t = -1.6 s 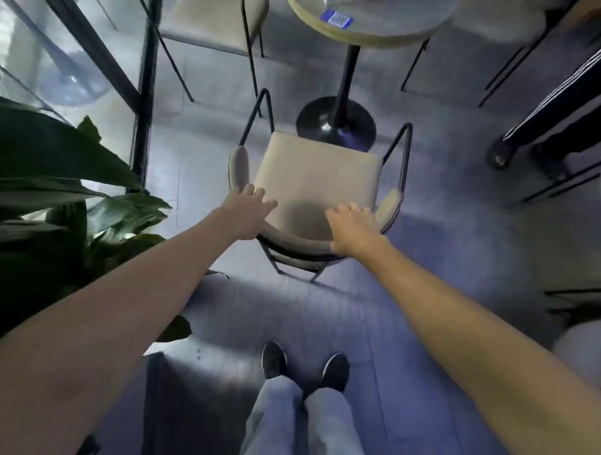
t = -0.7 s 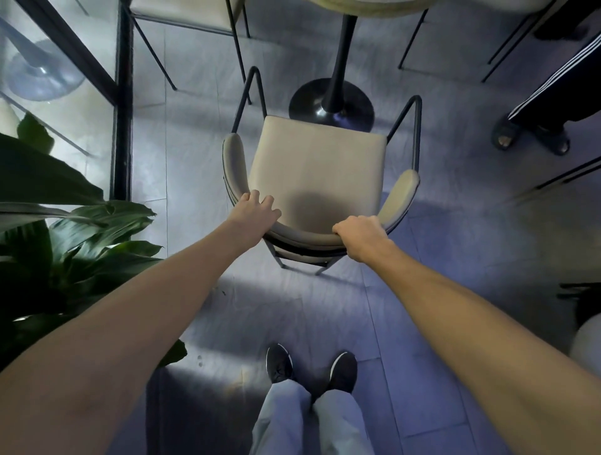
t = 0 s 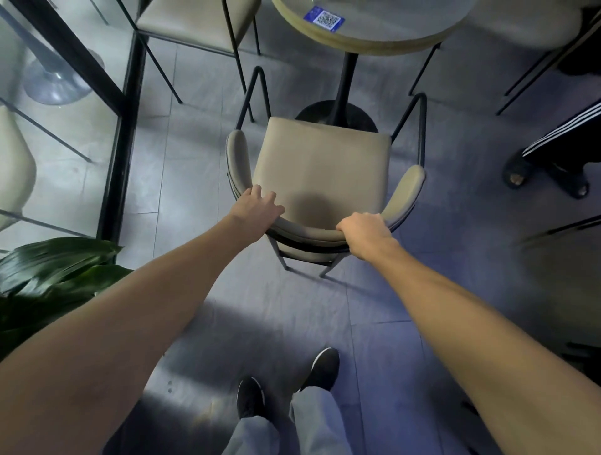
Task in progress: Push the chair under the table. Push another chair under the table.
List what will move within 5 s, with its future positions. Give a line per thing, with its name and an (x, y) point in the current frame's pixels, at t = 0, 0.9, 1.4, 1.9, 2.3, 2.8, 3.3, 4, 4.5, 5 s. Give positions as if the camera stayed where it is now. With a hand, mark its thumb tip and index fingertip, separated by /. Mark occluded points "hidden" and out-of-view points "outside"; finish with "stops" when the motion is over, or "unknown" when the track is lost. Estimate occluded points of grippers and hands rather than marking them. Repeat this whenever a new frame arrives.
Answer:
beige padded armchair with black metal frame: (322, 183) (333, 144) (335, 141) (280, 76) stops
beige padded armchair with black metal frame: (197, 21) (197, 21) (197, 21) (197, 21) (197, 21) (197, 21) (197, 21) (197, 21) (227, 4) (235, 9)
left hand: (257, 218)/(272, 208) (285, 156)/(298, 151) (287, 149)/(294, 148) outside/(230, 1) outside outside outside outside outside outside
right hand: (359, 235)/(346, 235) (384, 175)/(367, 177) (379, 169)/(363, 170) (276, 31)/(275, 12) outside outside outside outside outside outside

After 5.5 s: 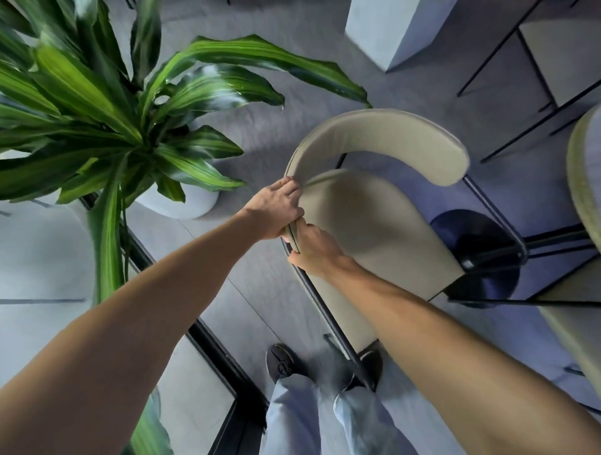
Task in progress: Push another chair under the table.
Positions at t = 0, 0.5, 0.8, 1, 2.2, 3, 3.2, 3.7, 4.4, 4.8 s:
beige padded armchair with black metal frame: (380, 225) (388, 186) (393, 172) (395, 167) (420, 138) (430, 129) (431, 127) (426, 135) stops
left hand: (284, 225)/(288, 217) (346, 227)/(340, 204) (368, 217)/(364, 196) (370, 209)/(371, 191) (405, 170)/(409, 153) (412, 150)/(416, 138) (408, 131)/(410, 124) outside outside (415, 34)/(426, 47)
right hand: (296, 251)/(298, 228) (366, 235)/(359, 224) (396, 228)/(381, 213) (405, 222)/(391, 206) (448, 180)/(439, 173) (450, 170)/(445, 164) (446, 159)/(449, 151) (501, 5)/(525, 2) (535, 2)/(561, 9) (428, 64)/(450, 75)

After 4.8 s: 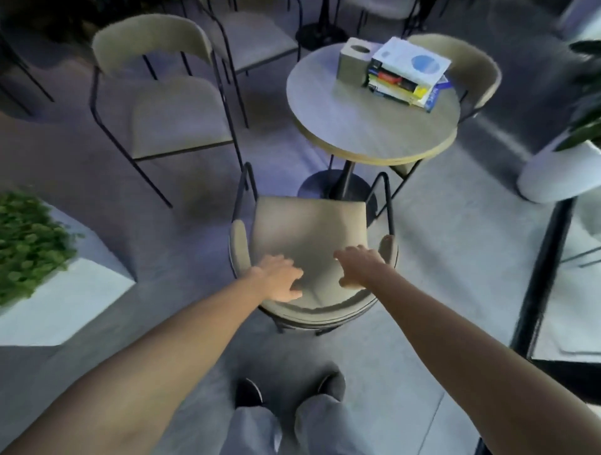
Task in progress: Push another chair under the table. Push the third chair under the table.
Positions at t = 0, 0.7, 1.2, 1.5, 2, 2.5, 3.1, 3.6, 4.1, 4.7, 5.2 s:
beige padded armchair with black metal frame: (312, 253) (311, 259) (317, 257) (322, 240) (336, 220) (328, 216) stops
left hand: (301, 292)/(296, 276) (282, 315)/(287, 305) (277, 305)/(283, 297) (279, 280)/(285, 272) (297, 248)/(304, 242) (301, 251)/(305, 239) (205, 158)/(205, 145) (172, 55)/(172, 46) (112, 14)/(111, 7) outside (149, 6)/(157, 6)
right hand: (341, 278)/(336, 255) (342, 308)/(345, 310) (345, 315)/(341, 313) (346, 295)/(340, 291) (361, 265)/(355, 262) (334, 263)/(342, 249) (244, 176)/(259, 156) (202, 66)/(213, 51) (136, 27)/(145, 16) (125, 2)/outside (157, 14)/(172, 16)

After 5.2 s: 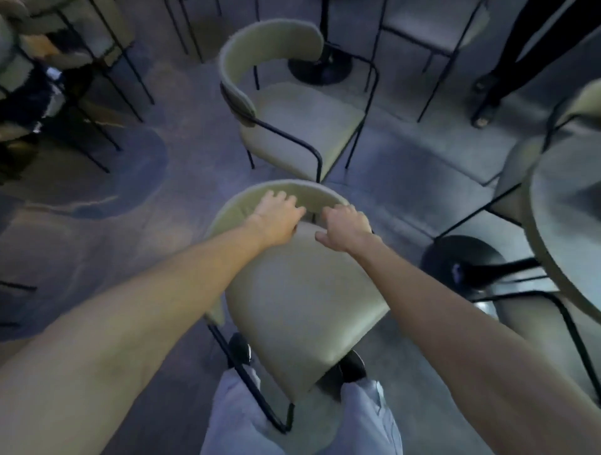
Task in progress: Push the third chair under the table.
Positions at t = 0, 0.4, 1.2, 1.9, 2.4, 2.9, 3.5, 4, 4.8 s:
beige padded armchair with black metal frame: (296, 291) (296, 291) (296, 291) (300, 287) (301, 287) (319, 271) (363, 257) (390, 242) (418, 220)
left hand: (296, 223)/(297, 211) (302, 234)/(314, 228) (226, 246)/(240, 245) (224, 200)/(238, 211) (237, 200)/(242, 206) (238, 215)/(255, 209) (283, 222)/(295, 214) (320, 221)/(331, 211) (360, 181)/(371, 181)
right hand: (317, 233)/(327, 218) (312, 254)/(331, 248) (212, 270)/(238, 280) (199, 235)/(213, 240) (198, 248)/(215, 239) (224, 260)/(239, 247) (292, 271)/(300, 258) (340, 264)/(343, 250) (372, 231)/(377, 226)

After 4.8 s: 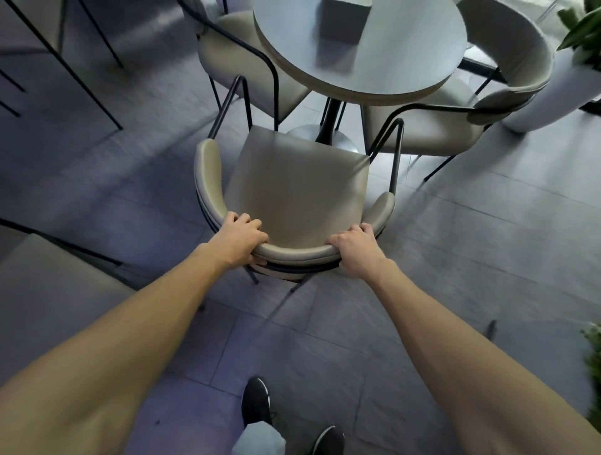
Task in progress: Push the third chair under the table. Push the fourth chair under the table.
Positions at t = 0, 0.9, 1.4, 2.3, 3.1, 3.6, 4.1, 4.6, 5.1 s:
beige padded armchair with black metal frame: (451, 105) (451, 105) (451, 105) (451, 105) (451, 105) (451, 105) (451, 105) (437, 95) (427, 101)
beige padded armchair with black metal frame: (296, 195) (301, 191) (338, 198) stops
left hand: (268, 260)/(266, 243) (263, 247)/(267, 235) (342, 200)/(328, 190) outside outside outside (562, 32)/(543, 44) (562, 49)/(543, 61) (545, 65)/(530, 67)
right hand: (345, 256)/(332, 247) (346, 250)/(333, 243) (392, 210)/(380, 190) outside outside outside (564, 26)/(542, 36) (543, 34)/(529, 45) (531, 43)/(523, 54)

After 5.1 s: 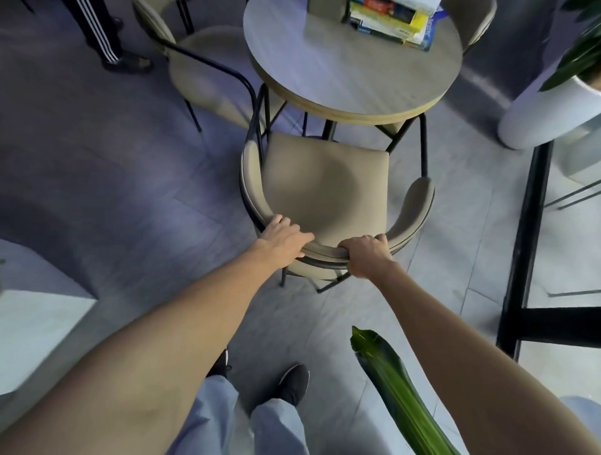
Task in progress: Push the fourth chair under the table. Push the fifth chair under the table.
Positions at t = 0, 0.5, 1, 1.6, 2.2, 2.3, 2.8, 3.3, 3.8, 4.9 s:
beige padded armchair with black metal frame: (326, 197) (330, 209) (332, 211) (335, 218) (341, 229) stops
left hand: (303, 249)/(306, 236) (315, 268)/(319, 256) (322, 274)/(326, 264) (335, 288)/(338, 276) (363, 270)/(354, 254) (368, 251)/(360, 235) (385, 98)/(373, 86) (499, 58)/(477, 50) (593, 23)/(570, 19) outside
right hand: (356, 260)/(342, 255) (369, 273)/(355, 272) (378, 276)/(363, 275) (395, 287)/(375, 288) (390, 291)/(378, 259) (389, 277)/(378, 238) (410, 122)/(403, 83) (532, 81)/(525, 47) outside outside

